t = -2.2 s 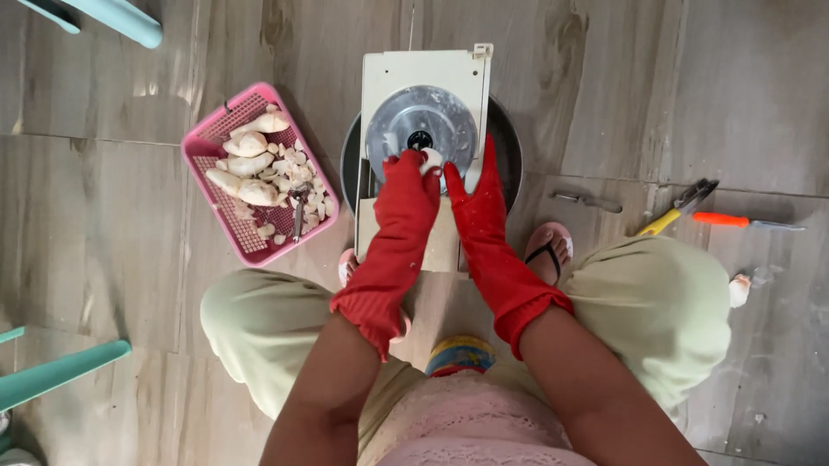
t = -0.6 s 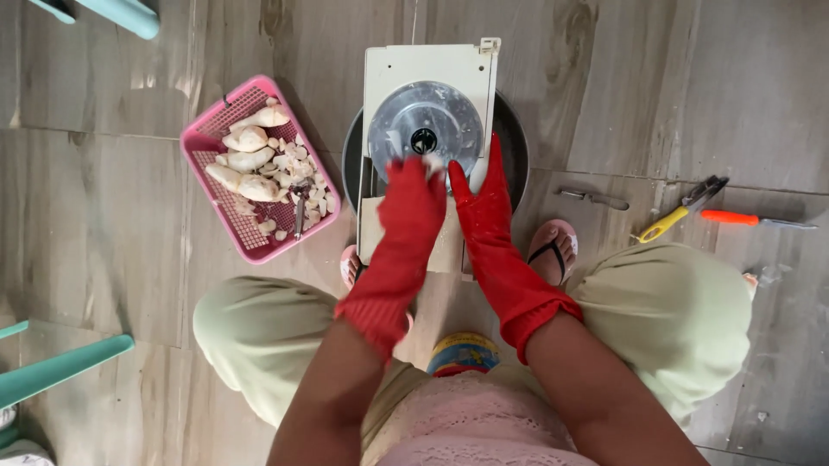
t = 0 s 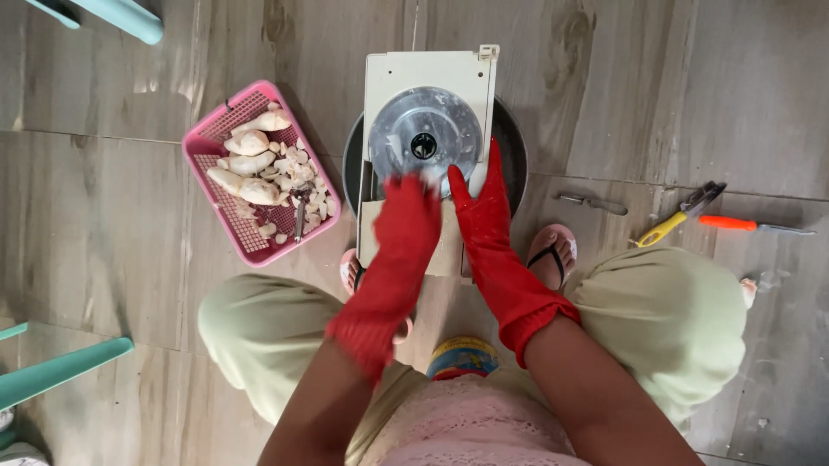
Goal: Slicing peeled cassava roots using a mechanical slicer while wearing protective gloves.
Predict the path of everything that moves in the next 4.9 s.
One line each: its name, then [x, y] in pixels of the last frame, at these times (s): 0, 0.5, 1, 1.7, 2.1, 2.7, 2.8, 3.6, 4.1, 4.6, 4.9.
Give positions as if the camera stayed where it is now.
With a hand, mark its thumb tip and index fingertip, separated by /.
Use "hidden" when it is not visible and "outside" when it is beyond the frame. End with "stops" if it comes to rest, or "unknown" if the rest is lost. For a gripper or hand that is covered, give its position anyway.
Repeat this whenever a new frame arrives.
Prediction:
small peeled cassava piece: [431, 179] [420, 197] [420, 213] [427, 159] [427, 188] [429, 155] [424, 192] [431, 160] [434, 163] [441, 157] [432, 206]
left hand: [434, 190]/[424, 191] [426, 207]/[416, 210] [424, 217]/[414, 221] [431, 176]/[419, 177] [426, 202]/[415, 203] [430, 171]/[416, 170] [427, 200]/[416, 200] [431, 172]/[418, 167] [439, 173]/[426, 174] [442, 169]/[429, 168] [435, 211]/[424, 211]

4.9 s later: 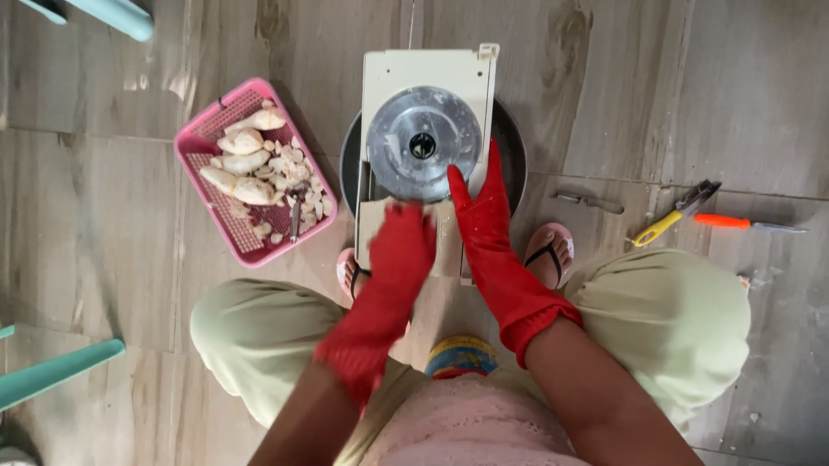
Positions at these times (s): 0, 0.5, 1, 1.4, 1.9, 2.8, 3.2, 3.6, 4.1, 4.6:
small peeled cassava piece: [427, 211] [428, 192] [429, 175] [428, 176] [427, 177] [433, 226] [436, 211] [437, 205] [439, 219] [430, 183]
left hand: [430, 216]/[419, 216] [427, 199]/[418, 197] [429, 184]/[417, 186] [427, 208]/[417, 212] [419, 156]/[406, 161] [435, 214]/[427, 218] [435, 210]/[434, 177] [436, 203]/[434, 171] [435, 216]/[439, 187] [415, 159]/[410, 150]

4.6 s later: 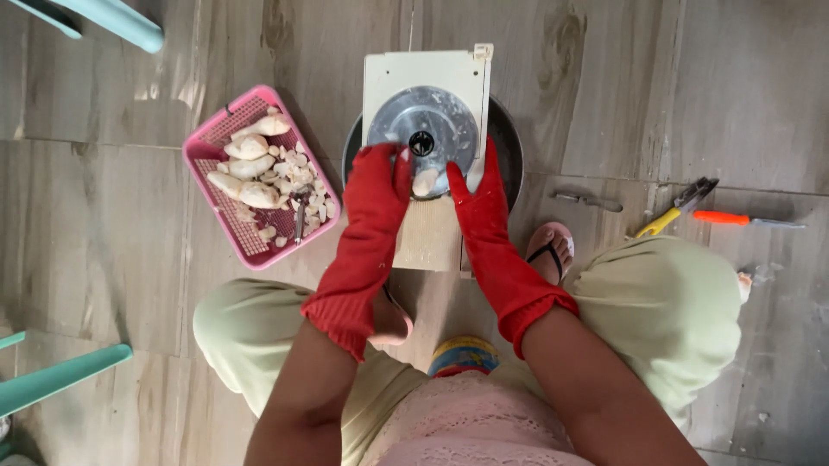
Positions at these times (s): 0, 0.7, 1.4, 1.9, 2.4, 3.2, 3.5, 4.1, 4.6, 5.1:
left hand: [410, 159]/[405, 150] [425, 191]/[423, 166] [424, 197]/[428, 176] [434, 183]/[433, 160] [430, 187]/[431, 162] [431, 180]/[431, 155] [425, 210]/[429, 186] [429, 189]/[432, 162] [428, 205]/[431, 181] [409, 164]/[404, 133]

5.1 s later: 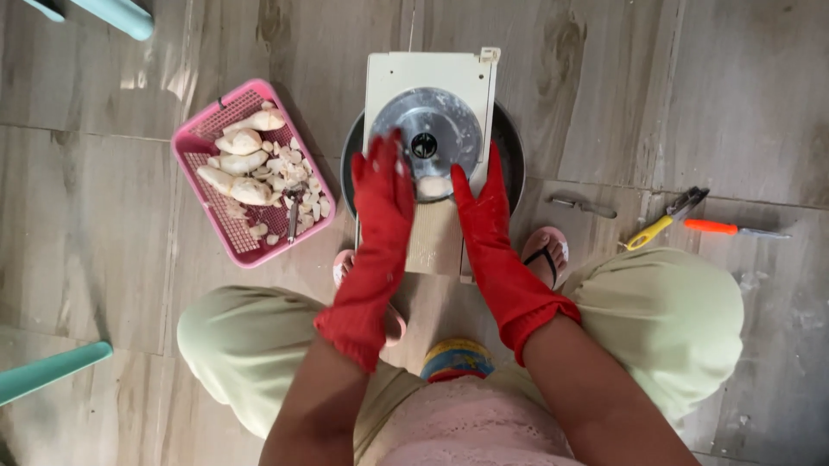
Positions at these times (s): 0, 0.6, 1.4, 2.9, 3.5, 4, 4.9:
left hand: [411, 167]/[407, 136] [443, 187]/[433, 149] [438, 187]/[428, 149] [442, 171]/[425, 134] [442, 191]/[426, 154] [437, 178]/[420, 141] [440, 190]/[424, 153]

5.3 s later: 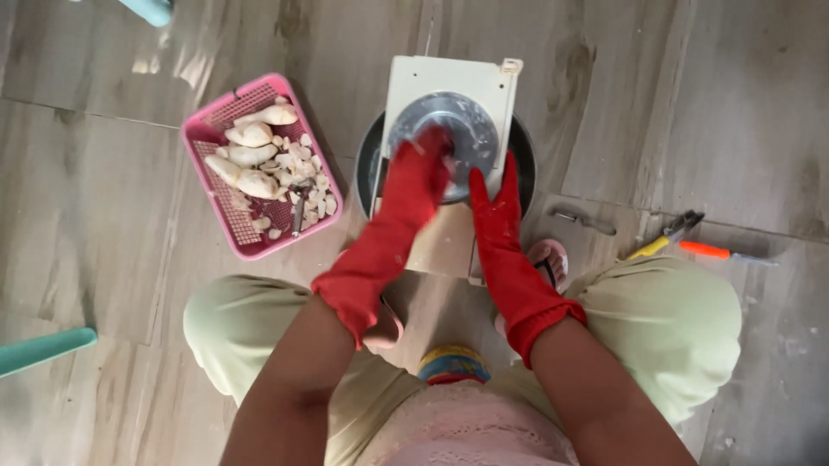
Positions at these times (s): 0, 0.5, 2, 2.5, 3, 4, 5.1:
plump peeled cassava root: [250, 133] [250, 133] [347, 123] [368, 122] [439, 148] [442, 167] [427, 202]
left hand: [454, 159]/[448, 129] [479, 292]/[496, 278] [353, 149]/[329, 115] [385, 145]/[369, 124] [457, 184]/[454, 143] [464, 175]/[431, 156] [443, 206]/[421, 200]
right hand: [472, 165]/[510, 149] [545, 192]/[583, 180] [641, 382]/[659, 355] [618, 351]/[647, 330] [543, 230]/[583, 229] [465, 177]/[514, 161] [468, 172]/[499, 173]

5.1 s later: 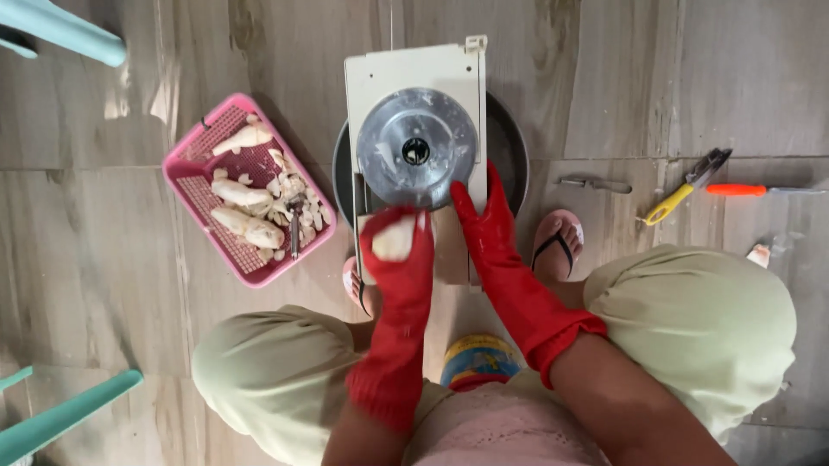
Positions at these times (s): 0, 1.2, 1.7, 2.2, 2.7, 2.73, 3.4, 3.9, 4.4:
plump peeled cassava root: [395, 238] [397, 190] [400, 185] [403, 209] [402, 240] [401, 247] [401, 176] [400, 185] [395, 206]
left hand: [432, 211]/[407, 210] [429, 190]/[411, 165] [437, 180]/[424, 168] [443, 193]/[431, 187] [439, 224]/[414, 209] [441, 231]/[409, 215] [439, 178]/[417, 166] [437, 174]/[410, 160] [424, 191]/[396, 180]
right hand: [449, 171]/[487, 159] [435, 171]/[482, 143] stops

